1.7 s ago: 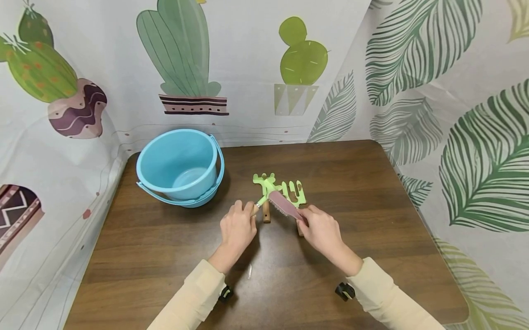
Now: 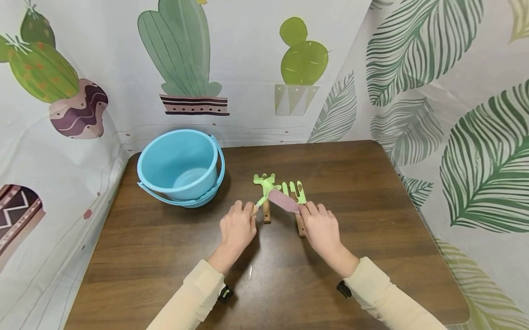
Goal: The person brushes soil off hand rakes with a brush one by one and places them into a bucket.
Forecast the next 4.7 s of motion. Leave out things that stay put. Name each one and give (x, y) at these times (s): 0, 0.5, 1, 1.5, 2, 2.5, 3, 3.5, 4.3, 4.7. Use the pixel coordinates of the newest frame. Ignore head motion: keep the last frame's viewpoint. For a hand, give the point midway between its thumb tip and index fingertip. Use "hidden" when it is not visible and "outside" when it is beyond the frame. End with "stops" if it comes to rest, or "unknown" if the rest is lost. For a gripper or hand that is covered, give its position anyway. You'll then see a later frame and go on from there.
left hand: (253, 213) (254, 214) (252, 216) (249, 213) (248, 209) (248, 205) (246, 204) (245, 204) (247, 206) (247, 208)

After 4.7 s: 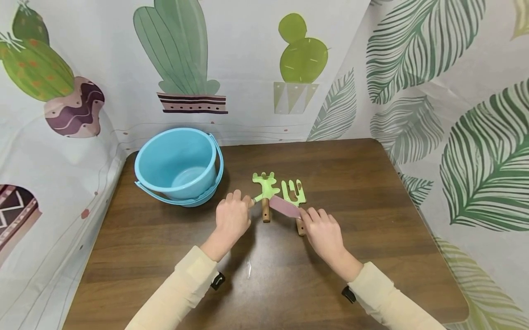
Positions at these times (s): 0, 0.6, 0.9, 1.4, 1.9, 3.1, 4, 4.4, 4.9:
green hand rake with wooden handle: (255, 200) (253, 196) (252, 196) (249, 195) (247, 199) (257, 207) (260, 210) stops
pink brush: (289, 209) (293, 211) (294, 211) (295, 210) (297, 206) (300, 197) (295, 193) (291, 191) (280, 194)
left hand: (245, 207) (244, 204) (243, 204) (242, 205) (242, 207) (257, 217) (264, 219) stops
right hand: (302, 214) (308, 216) (310, 216) (310, 218) (311, 214) (313, 206) (308, 202) (304, 200) (294, 201)

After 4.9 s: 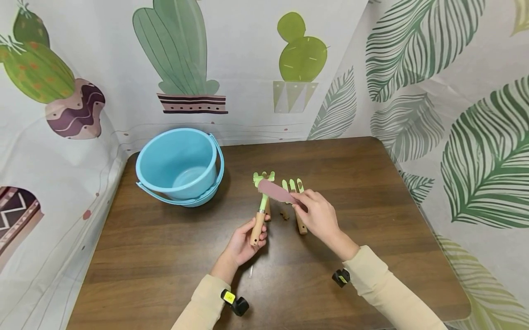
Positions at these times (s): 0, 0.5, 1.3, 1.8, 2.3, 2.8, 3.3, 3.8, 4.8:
pink brush: (280, 193) (284, 194) (289, 193) (292, 193) (291, 194) (285, 198) (291, 197) (294, 195) (291, 199)
right hand: (295, 200) (298, 200) (305, 200) (306, 200) (306, 201) (299, 204) (305, 203) (309, 200) (305, 204)

